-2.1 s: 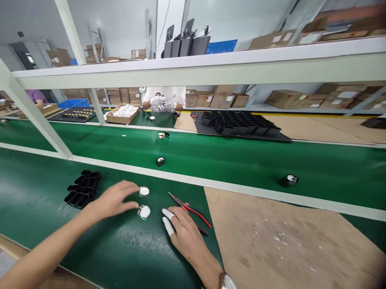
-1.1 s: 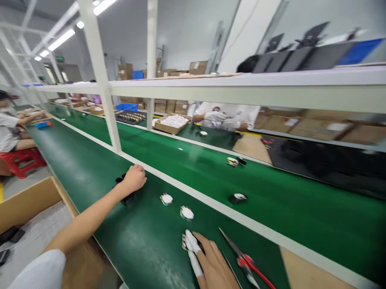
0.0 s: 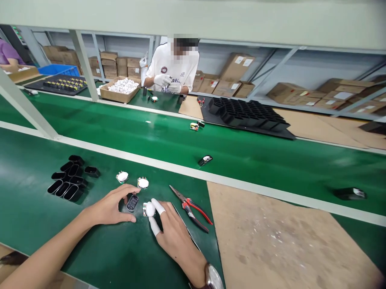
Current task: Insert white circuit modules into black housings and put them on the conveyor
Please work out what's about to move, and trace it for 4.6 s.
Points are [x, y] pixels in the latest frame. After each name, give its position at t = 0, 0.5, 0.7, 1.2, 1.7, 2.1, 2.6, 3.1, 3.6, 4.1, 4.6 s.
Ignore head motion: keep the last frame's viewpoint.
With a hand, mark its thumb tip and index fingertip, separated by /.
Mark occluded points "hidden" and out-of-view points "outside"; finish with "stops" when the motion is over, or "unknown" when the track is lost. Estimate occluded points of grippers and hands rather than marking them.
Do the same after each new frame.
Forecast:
black plastic housing: [132, 203] [127, 200] [129, 199] [137, 208] [138, 209] [138, 210] [139, 209] [137, 211] [136, 211] [135, 214] [134, 214]
left hand: [134, 217]/[141, 191] [132, 211]/[138, 193] [134, 213]/[138, 189] [141, 214]/[145, 189] [141, 215]/[147, 191] [142, 215]/[148, 191] [142, 214]/[148, 191] [142, 217]/[148, 194] stops
right hand: [156, 214]/[150, 199] [161, 213]/[156, 200] [160, 215]/[156, 201] [153, 220]/[152, 205] [153, 219]/[151, 203] [154, 220]/[151, 202] [154, 219]/[152, 203] [154, 221]/[150, 217] [144, 223]/[141, 216] [148, 220]/[141, 205] [154, 222]/[142, 212]

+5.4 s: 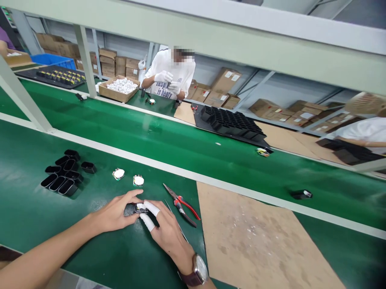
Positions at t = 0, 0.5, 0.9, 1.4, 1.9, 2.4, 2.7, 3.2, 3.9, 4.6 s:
thin metal tweezers: [178, 225] [170, 213] [164, 205] [154, 207] [155, 209] [158, 209] [158, 211] [157, 209] [151, 207] [151, 208]
left hand: [136, 213]/[143, 191] [136, 211]/[143, 191] [140, 220]/[146, 201] [142, 220]/[146, 202] [143, 223]/[147, 202] [141, 218]/[150, 200] [138, 213]/[148, 202] [139, 216]/[148, 200] [139, 218]/[149, 195] [139, 218]/[149, 194]
right hand: [147, 214]/[141, 201] [161, 204]/[161, 195] [171, 211]/[161, 208] [162, 215]/[153, 217] [160, 217]/[154, 222] [161, 216]/[156, 224] [162, 217]/[155, 222] [163, 218]/[155, 223] [156, 214]/[151, 223] [155, 215]/[149, 222]

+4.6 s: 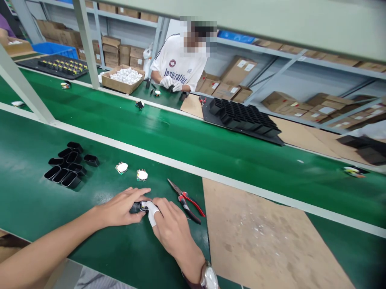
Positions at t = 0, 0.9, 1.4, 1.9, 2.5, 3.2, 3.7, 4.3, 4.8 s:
white circuit module: [144, 206] [146, 206] [147, 205] [148, 204] [145, 204] hidden hidden [218, 145] [229, 152]
black plastic housing: [136, 208] [137, 207] [138, 206] [138, 206] [136, 205] [151, 196] [188, 220] [212, 147] [224, 157]
white circuit module: [17, 104] [17, 104] [17, 104] [17, 104] [17, 104] [17, 104] [17, 104] [17, 104] [89, 126]
thin metal tweezers: [154, 204] [159, 204] [165, 199] stops
left hand: [142, 213]/[153, 190] [142, 213]/[152, 189] [142, 212]/[151, 197] [143, 212]/[146, 205] [142, 211]/[144, 202] [136, 179]/[135, 179] [142, 186]/[141, 185] [130, 137]/[129, 129] [106, 131]/[105, 124]
right hand: [159, 210]/[152, 218] [161, 210]/[154, 213] [169, 202]/[162, 197] [158, 207]/[153, 202] [152, 213]/[146, 203] [163, 202]/[158, 199] [157, 208]/[154, 199] [176, 207]/[168, 201] [177, 206]/[167, 195]

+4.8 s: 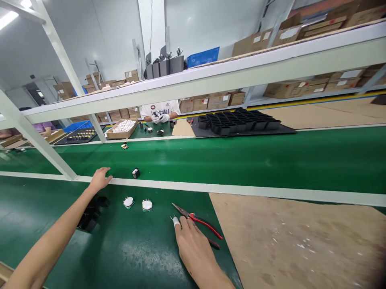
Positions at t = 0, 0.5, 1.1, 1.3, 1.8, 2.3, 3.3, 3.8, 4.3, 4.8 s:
white circuit module: [105, 174] [121, 175] [152, 218] [152, 237] [153, 232] [152, 232] [153, 223] [146, 230] stops
black plastic housing: [103, 201] [103, 201] [103, 201] [103, 201] [108, 201] [137, 223] [142, 231] stops
left hand: [113, 174]/[112, 169] [123, 175]/[122, 171] [154, 223]/[157, 203] [143, 236]/[147, 210] [111, 204]/[112, 198] [144, 228]/[147, 215] [143, 244]/[146, 212] [148, 242]/[148, 222] [147, 239]/[148, 222] [147, 238]/[148, 223]
right hand: [188, 234]/[175, 224] [185, 229]/[172, 216] [183, 227]/[171, 215] [176, 231]/[165, 221] [162, 239]/[155, 231] [158, 238]/[152, 225] [163, 231]/[155, 215] [158, 239]/[150, 219] [156, 239]/[147, 218] [155, 239]/[148, 216]

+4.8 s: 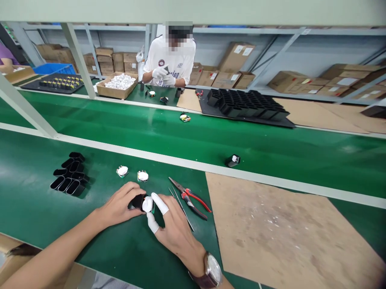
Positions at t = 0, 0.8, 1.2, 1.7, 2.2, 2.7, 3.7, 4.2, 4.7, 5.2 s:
white circuit module: [147, 205] [145, 204] [143, 201] [142, 204] [142, 206] [141, 197] stops
black plastic housing: [138, 201] [137, 204] [135, 202] [132, 207] [133, 208] [137, 200] stops
thin metal tweezers: [182, 210] [182, 210] [182, 210] [182, 210] [182, 210] [173, 197] [155, 204] [156, 203] [157, 203] [159, 204]
left hand: [143, 207]/[146, 194] [143, 209]/[147, 196] [143, 209]/[148, 196] [142, 211]/[149, 207] [141, 212]/[149, 206] [142, 206]/[144, 192] [135, 200]/[137, 194] [134, 200]/[140, 195] [137, 201]/[140, 195] [144, 203]/[148, 195]
right hand: [154, 210]/[152, 192] [152, 213]/[149, 211] [147, 213]/[146, 209] [148, 212]/[140, 206] [148, 212]/[142, 202] [172, 200]/[170, 193] [164, 212]/[156, 214] [166, 211]/[159, 217] [168, 211]/[160, 216] [168, 213]/[162, 221]

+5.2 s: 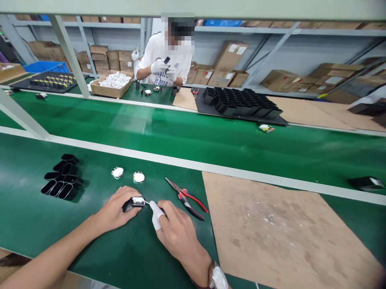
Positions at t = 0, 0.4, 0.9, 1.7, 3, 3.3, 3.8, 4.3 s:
white circuit module: [139, 201] [139, 202] [141, 205] [142, 206] [142, 207] [143, 207] [143, 206] [126, 173]
black plastic housing: [131, 205] [131, 206] [132, 209] [132, 209] [136, 209] [138, 209] [140, 207] [129, 179]
thin metal tweezers: [155, 206] [153, 205] [153, 208] [154, 208] [160, 200] [164, 205] [174, 217] [174, 217]
left hand: [139, 205]/[143, 198] [139, 207]/[144, 199] [141, 211]/[145, 202] [141, 211]/[145, 203] [140, 216]/[141, 203] [139, 213]/[142, 209] [138, 212]/[142, 212] [125, 180]/[123, 178]
right hand: [164, 215]/[158, 223] [163, 213]/[157, 219] [160, 215]/[156, 225] [160, 214]/[156, 221] [170, 204]/[161, 204] [154, 208]/[149, 198] [147, 215]/[143, 206] [161, 201]/[158, 195]

